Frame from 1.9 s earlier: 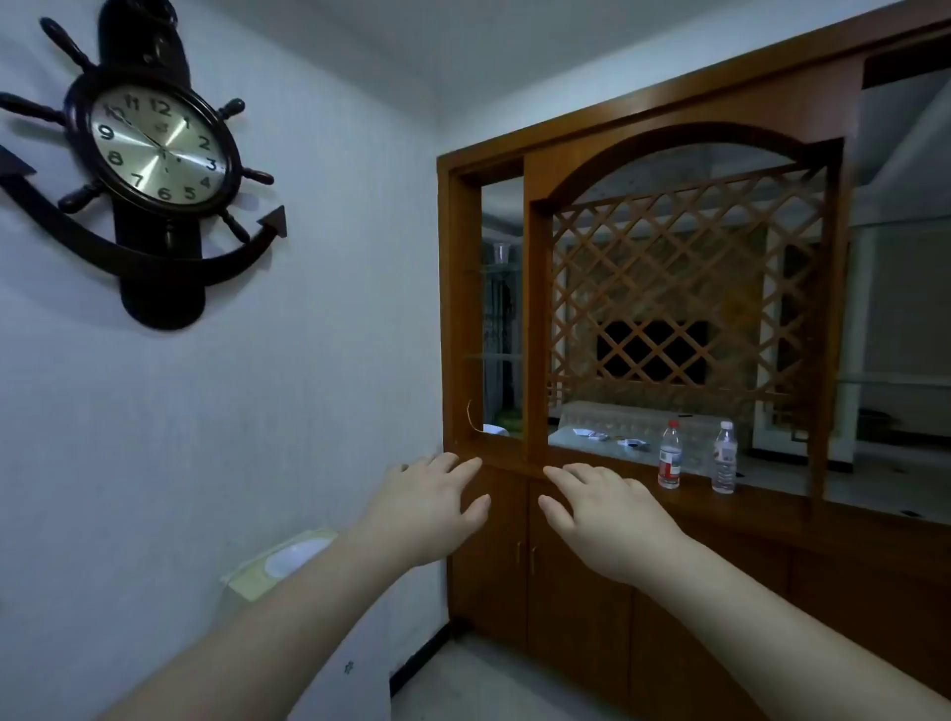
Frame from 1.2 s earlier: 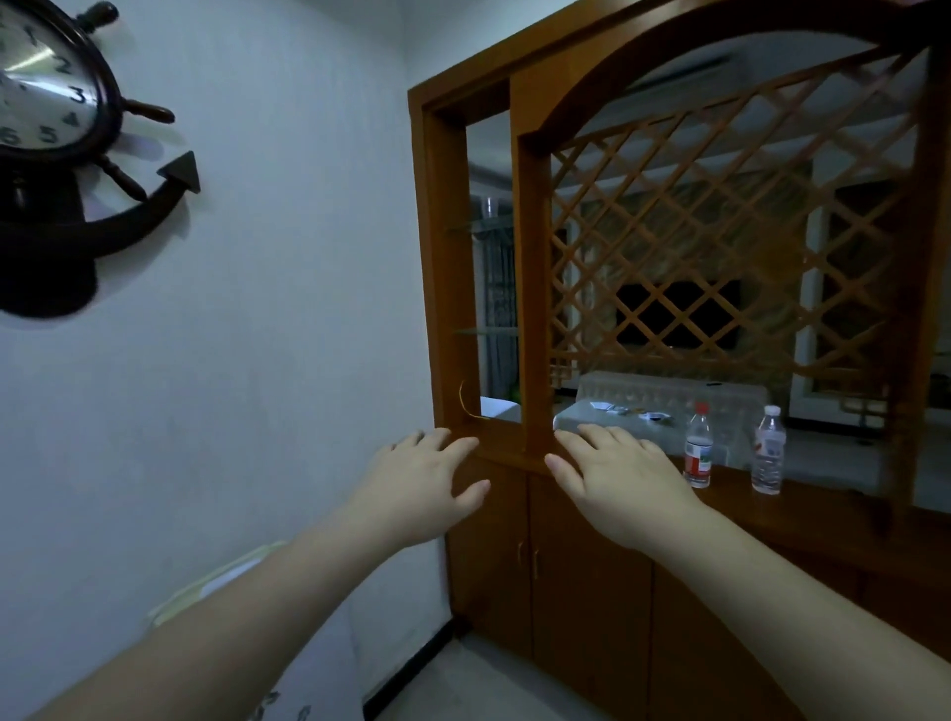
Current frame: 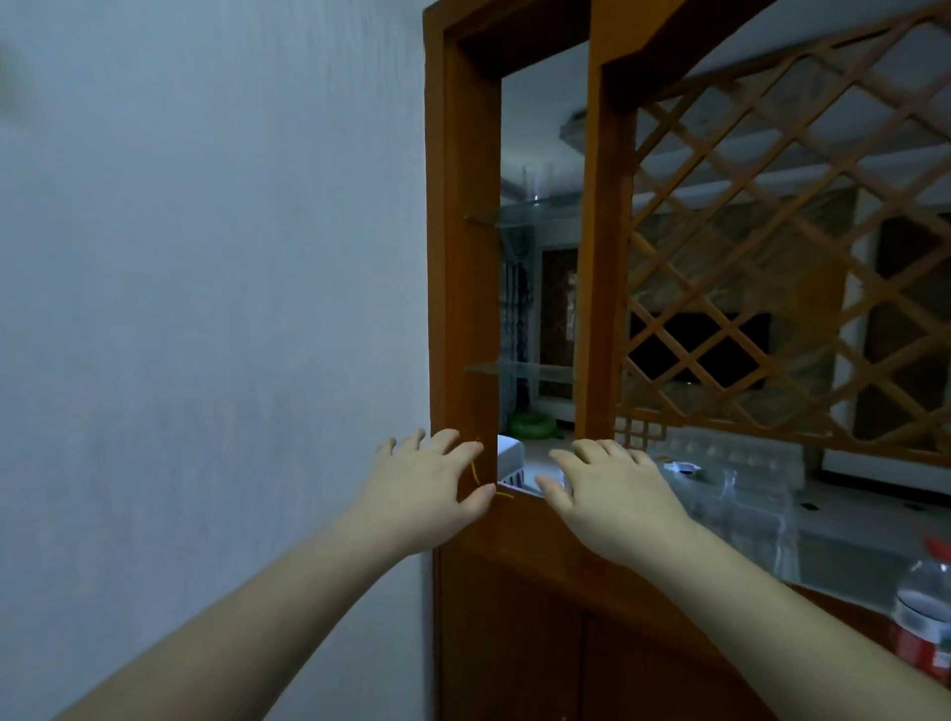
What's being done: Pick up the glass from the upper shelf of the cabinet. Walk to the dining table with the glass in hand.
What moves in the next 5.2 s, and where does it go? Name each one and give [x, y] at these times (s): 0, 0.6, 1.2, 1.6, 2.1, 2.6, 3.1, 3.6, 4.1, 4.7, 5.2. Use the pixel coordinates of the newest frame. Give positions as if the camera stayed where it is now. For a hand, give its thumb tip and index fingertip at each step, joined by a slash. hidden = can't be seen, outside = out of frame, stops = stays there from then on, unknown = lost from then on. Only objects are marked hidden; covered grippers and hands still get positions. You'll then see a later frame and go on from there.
clear plastic cup: [536, 186] [536, 186] [536, 186] [536, 186] [536, 186] [536, 186] [534, 183] [525, 177] [490, 181] [492, 219] [557, 270]
left hand: [497, 480]/[484, 432] [508, 385]/[500, 362] [477, 305]/[476, 286] [507, 249]/[507, 230] [522, 207]/[513, 190] [523, 200]/[514, 179] [506, 195]/[498, 178] [508, 196]/[500, 184] [501, 203]/[495, 196] [499, 241]/[504, 232] [565, 293]/[572, 278]
right hand: [537, 469]/[548, 446] [522, 373]/[528, 356] [485, 298]/[497, 286] [509, 238]/[515, 228] [536, 187]/[543, 171] [528, 170]/[545, 145] [518, 178]/[552, 171] [511, 170]/[533, 173] [478, 178]/[497, 179] [479, 207]/[498, 210] [534, 258]/[559, 247]

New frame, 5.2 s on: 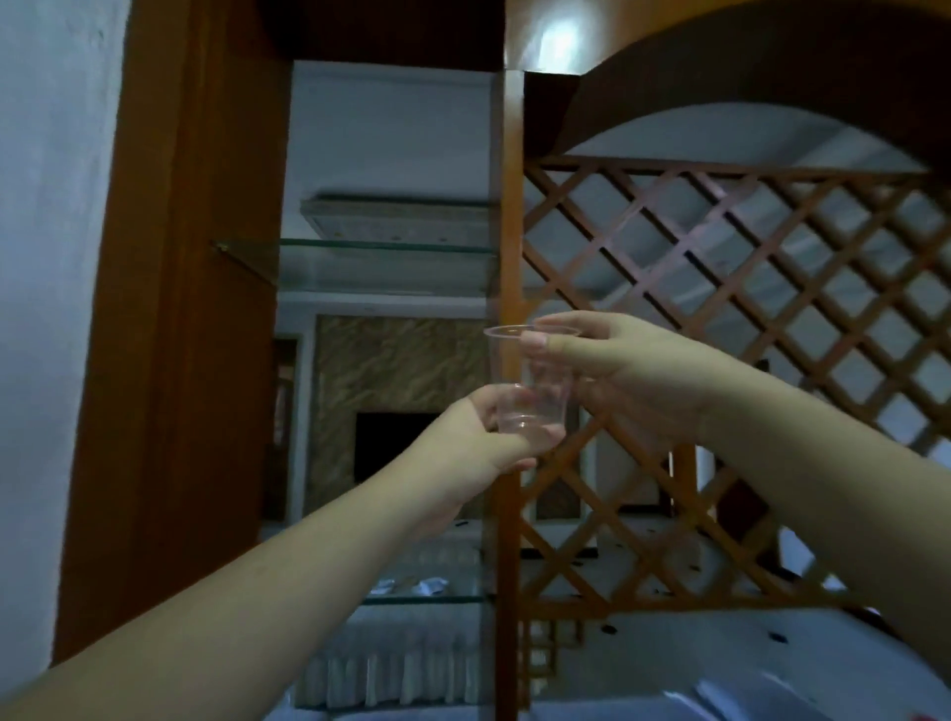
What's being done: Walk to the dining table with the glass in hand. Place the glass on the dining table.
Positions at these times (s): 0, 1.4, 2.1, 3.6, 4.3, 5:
clear plastic cup: [532, 378] outside hidden hidden hidden hidden
left hand: [560, 431]/[546, 395] outside unknown
right hand: [525, 347]/[521, 329] outside unknown

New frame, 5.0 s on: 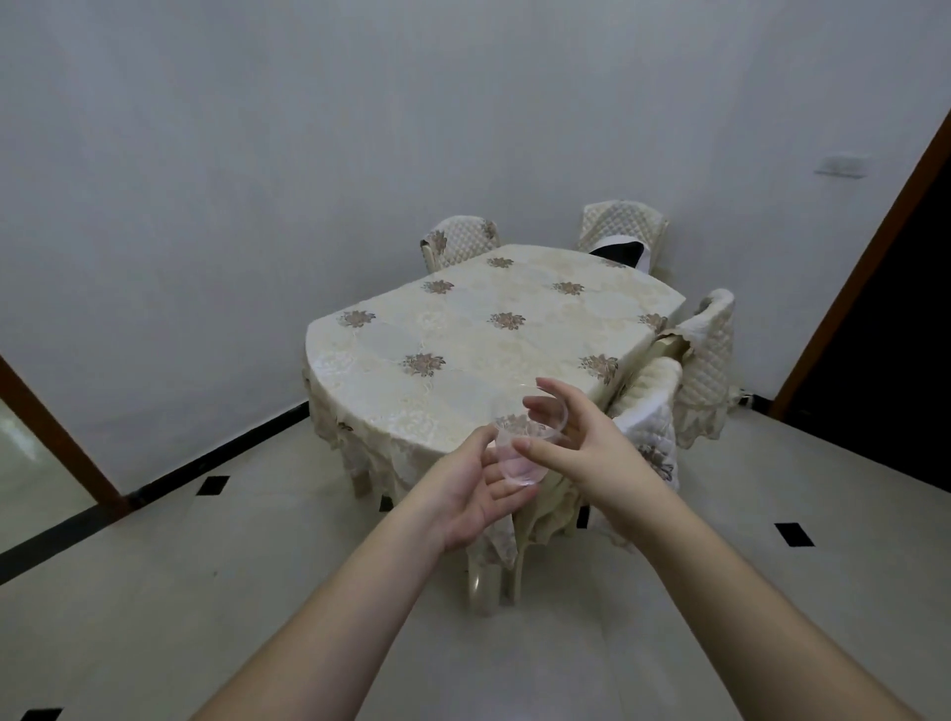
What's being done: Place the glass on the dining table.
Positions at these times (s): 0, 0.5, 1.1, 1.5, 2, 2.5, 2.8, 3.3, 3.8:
clear plastic cup: [526, 437] [541, 390] [530, 391] stops
left hand: [499, 429]/[526, 456] [527, 374]/[540, 392] [516, 371]/[524, 376] [514, 382]/[519, 378] [529, 382]/[531, 387] [528, 381]/[530, 371] [527, 380]/[530, 373] [519, 378]/[520, 373] [517, 390]/[510, 387]
right hand: [518, 445]/[535, 382] [542, 378]/[550, 343] [522, 370]/[534, 347] [512, 374]/[530, 357] [528, 369]/[544, 357] [529, 370]/[542, 358] [528, 372]/[541, 364] [531, 370]/[549, 368] [541, 377]/[551, 388]

